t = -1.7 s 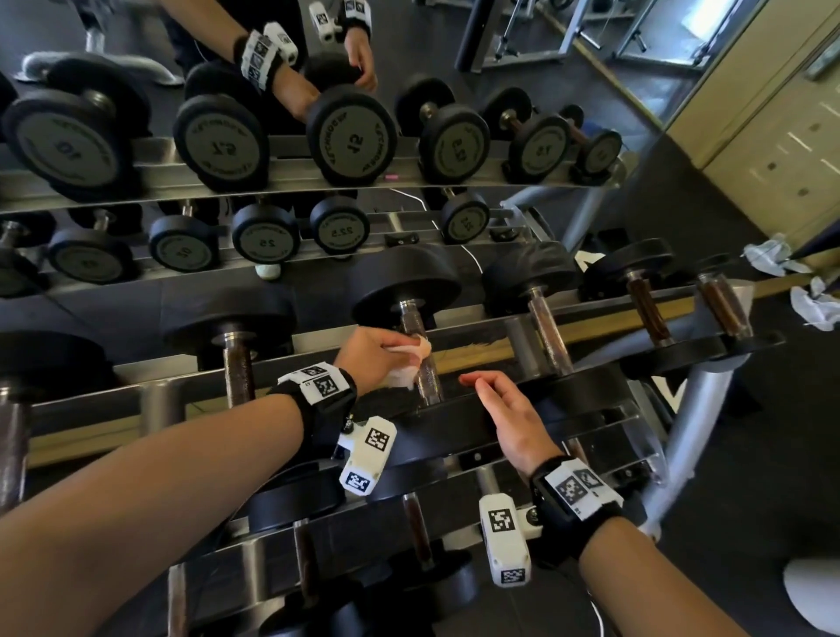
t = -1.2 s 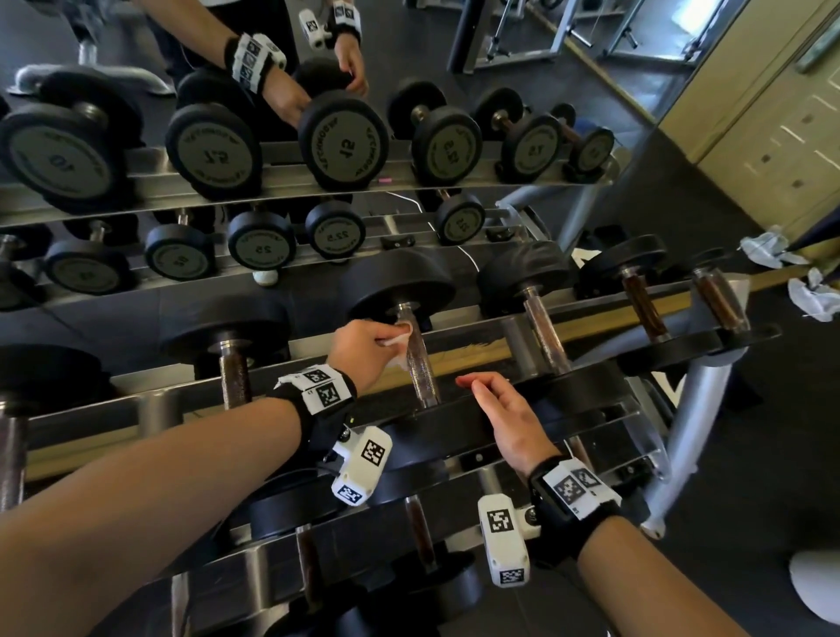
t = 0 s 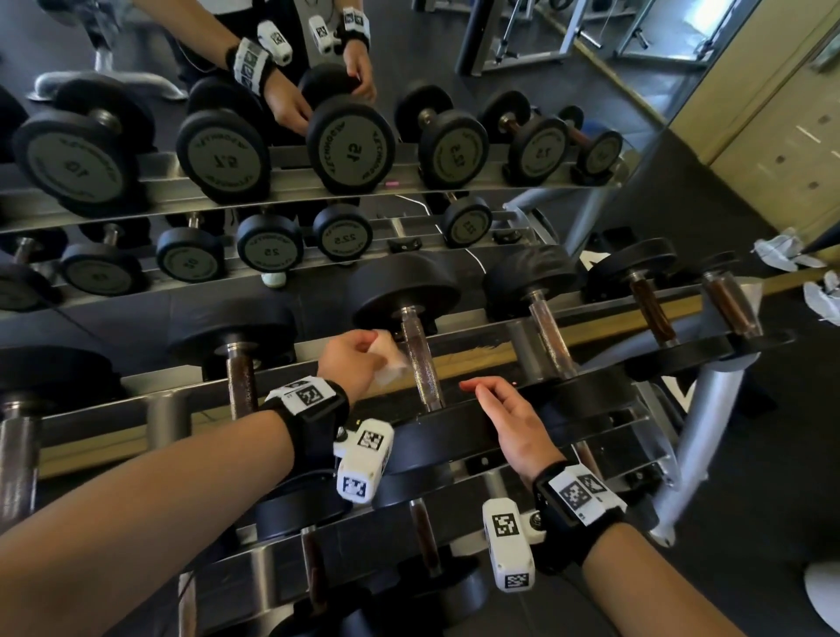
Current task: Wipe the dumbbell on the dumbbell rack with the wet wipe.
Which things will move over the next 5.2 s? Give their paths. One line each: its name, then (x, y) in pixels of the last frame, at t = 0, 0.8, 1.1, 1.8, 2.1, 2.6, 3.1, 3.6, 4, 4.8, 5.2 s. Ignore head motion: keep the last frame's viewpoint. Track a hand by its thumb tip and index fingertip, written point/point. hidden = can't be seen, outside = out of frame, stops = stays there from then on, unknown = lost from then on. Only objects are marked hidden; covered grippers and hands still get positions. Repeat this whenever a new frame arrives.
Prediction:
stained white wet wipe: (387, 356) (393, 342) (420, 381) (411, 371) (406, 383) (437, 357) (457, 334) (442, 354) (453, 326) (447, 361) (429, 320)
left hand: (383, 364)/(378, 340) (388, 347)/(390, 326) (416, 391)/(425, 386) (393, 370)/(423, 362) (399, 383)/(415, 373) (425, 368)/(414, 342) (404, 391)/(393, 376) (424, 424)/(406, 404) (424, 423)/(408, 397) (482, 421)/(411, 394) (464, 423)/(401, 389)
right hand: (479, 389)/(464, 386) (478, 389)/(464, 387) (477, 389)/(463, 389) (477, 388)/(464, 390) (474, 392)/(464, 386) (444, 349)/(447, 342) (468, 337)/(466, 317) (437, 355)/(418, 344) (441, 322)/(432, 319) (448, 358)/(423, 354) (445, 336)/(415, 334)

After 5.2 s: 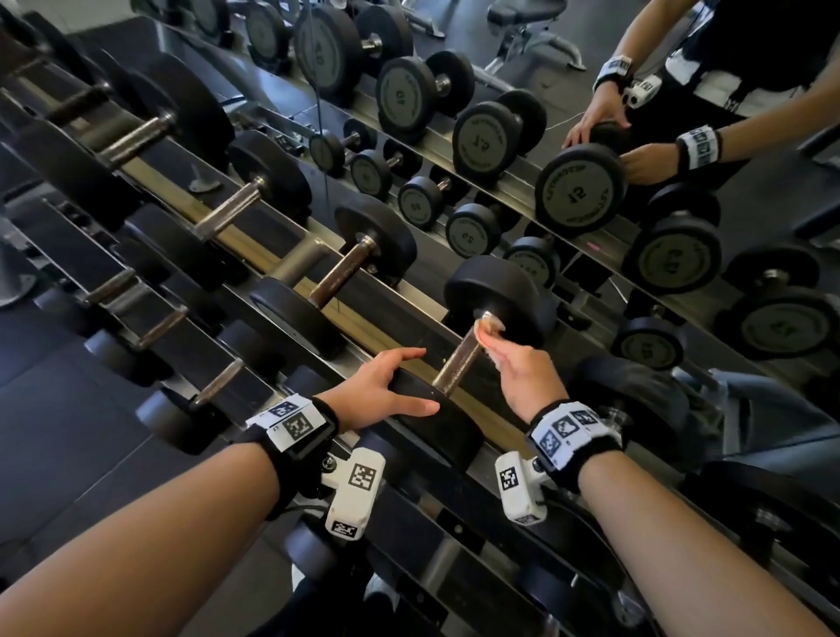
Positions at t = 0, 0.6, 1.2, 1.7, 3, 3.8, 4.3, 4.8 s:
stained white wet wipe: (491, 328) (482, 326) (464, 336) (461, 345) (488, 365) (472, 396) (469, 394) (470, 388)
right hand: (492, 352)/(471, 328) (495, 367)/(462, 341) (480, 374)/(444, 356) (481, 353)/(448, 341) (493, 383)/(486, 344) (463, 393)/(454, 368) (462, 390)/(445, 376) (465, 406)/(446, 378)

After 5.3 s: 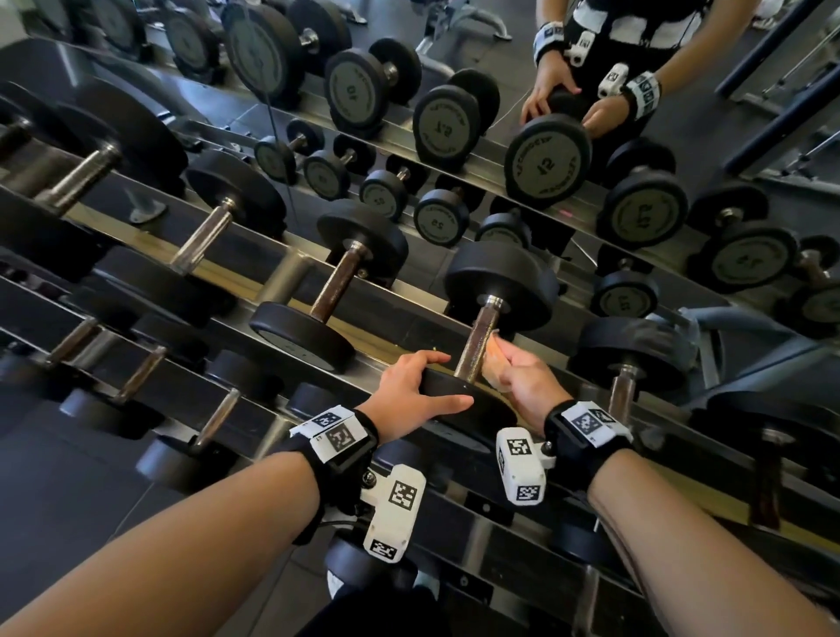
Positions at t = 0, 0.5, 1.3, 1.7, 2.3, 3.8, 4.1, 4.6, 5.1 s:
stained white wet wipe: (493, 361) (535, 373) (680, 413) (645, 417) (643, 415) (620, 395) (612, 433) (624, 396) (614, 407)
left hand: (467, 401)/(448, 358) (469, 401)/(451, 353) (629, 461)/(588, 411) (610, 468)/(574, 428) (626, 474)/(581, 439) (603, 478)/(612, 444) (609, 479)/(614, 444) (603, 479)/(611, 445) (612, 489)/(612, 446)
right hand: (490, 368)/(478, 339) (544, 379)/(522, 351) (679, 418)/(672, 396) (638, 414)/(629, 392) (641, 418)/(624, 398) (661, 417)/(608, 394) (659, 453)/(608, 436) (671, 417)/(617, 396) (667, 432)/(610, 409)

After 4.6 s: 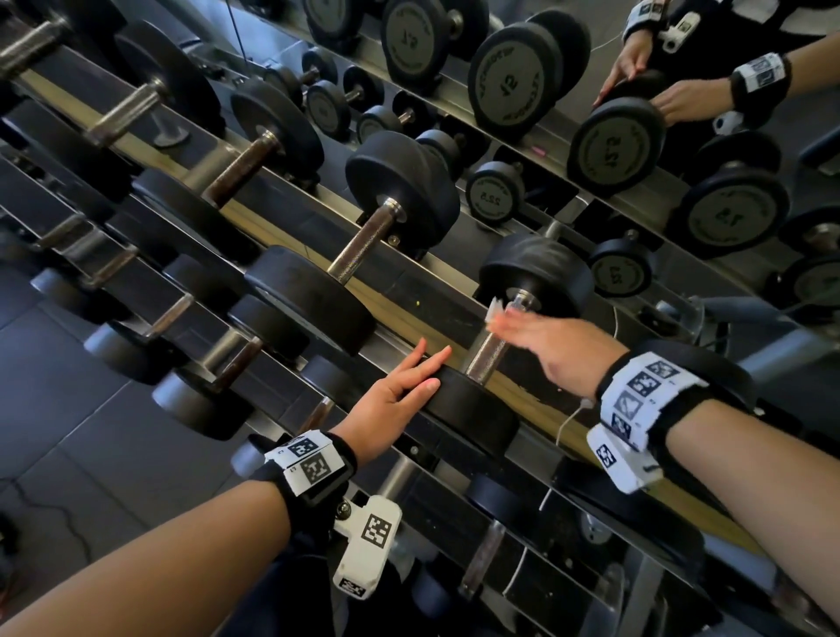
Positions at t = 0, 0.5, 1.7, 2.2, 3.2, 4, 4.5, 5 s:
stained white wet wipe: (499, 314) (488, 326) (475, 357) (482, 364) (466, 347) (482, 344) (514, 330) (506, 311)
left hand: (435, 383)/(451, 350) (434, 390)/(448, 349) (447, 402)/(444, 346) (446, 406)/(445, 349) (446, 405)/(449, 350) (445, 400)/(455, 354) (498, 320)/(499, 320) (474, 305)/(478, 298)
right hand: (546, 343)/(489, 313) (540, 361)/(481, 326) (522, 395)/(464, 365) (544, 391)/(479, 370) (485, 341)/(464, 339) (486, 328)/(492, 337) (517, 320)/(523, 304) (542, 306)/(530, 306)

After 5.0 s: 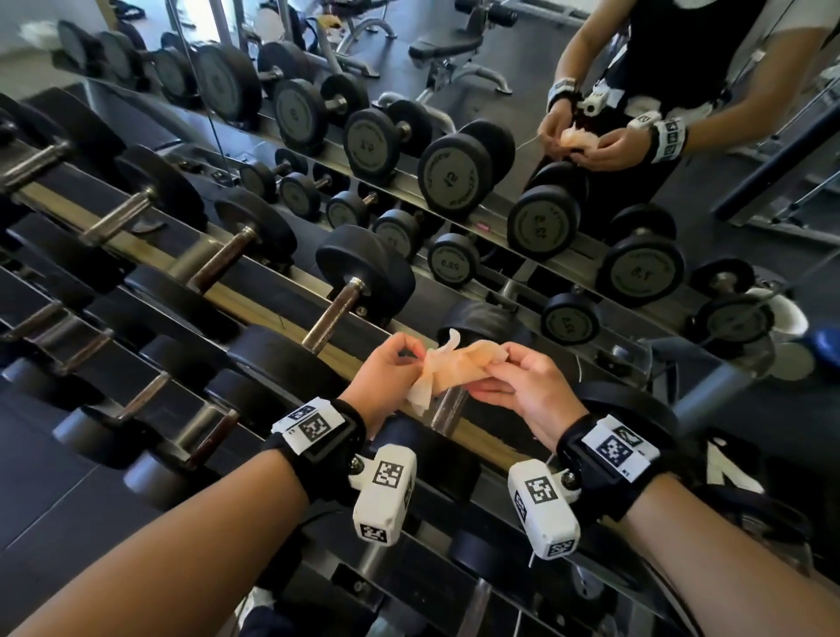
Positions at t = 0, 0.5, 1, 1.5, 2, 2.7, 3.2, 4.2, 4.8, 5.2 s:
stained white wet wipe: (453, 368) (477, 372) (459, 395) (462, 388) (463, 377) (458, 387) (454, 369) (480, 392) (463, 409) (458, 429)
left hand: (427, 364)/(429, 358) (470, 376)/(462, 372) (465, 377)/(475, 344) (443, 372)/(423, 343) (401, 414)/(396, 403) (415, 433)/(404, 412) (416, 436)/(405, 414) (419, 437)/(412, 415) stops
right hand: (482, 362)/(472, 362) (509, 362)/(496, 363) (476, 411)/(477, 339) (464, 389)/(469, 380) (452, 380)/(457, 376) (464, 421)/(440, 388) (460, 382)/(449, 383) (479, 378)/(476, 375) (458, 415)/(453, 409) (458, 437)/(442, 432)

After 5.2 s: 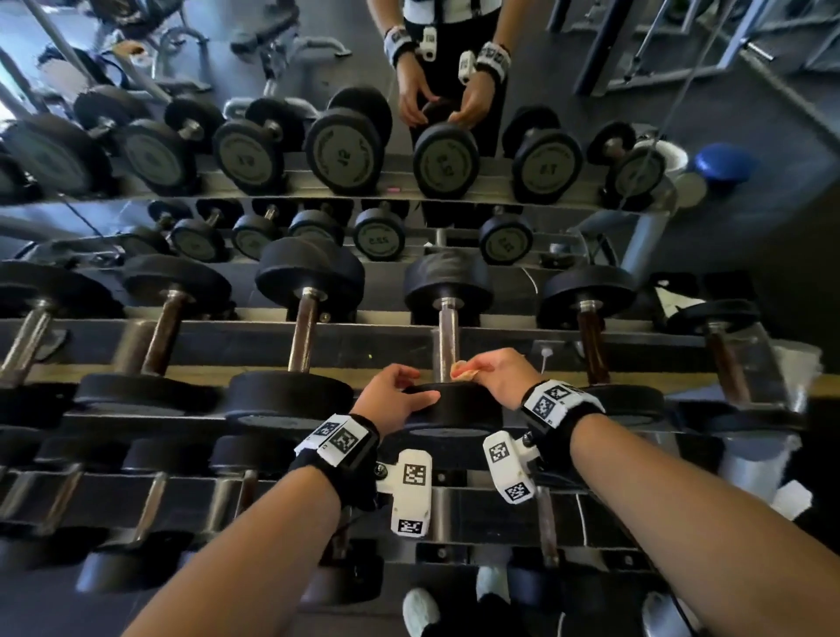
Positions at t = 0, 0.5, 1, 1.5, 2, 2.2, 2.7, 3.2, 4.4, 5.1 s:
stained white wet wipe: (463, 372) (522, 341) (645, 327) (618, 337) (636, 327) (617, 334) (624, 322) (641, 348) (609, 330) (614, 350)
left hand: (439, 395)/(420, 377) (449, 382)/(440, 351) (594, 368)/(572, 358) (616, 394)/(567, 381) stops
right hand: (467, 378)/(452, 381) (522, 334)/(515, 327) (651, 317)/(634, 314) (617, 328)/(602, 327) (638, 318)/(623, 314) (614, 332)/(598, 326) (624, 319)/(604, 312) (632, 343)/(616, 346) (625, 343)/(595, 344) (624, 349)/(591, 348)

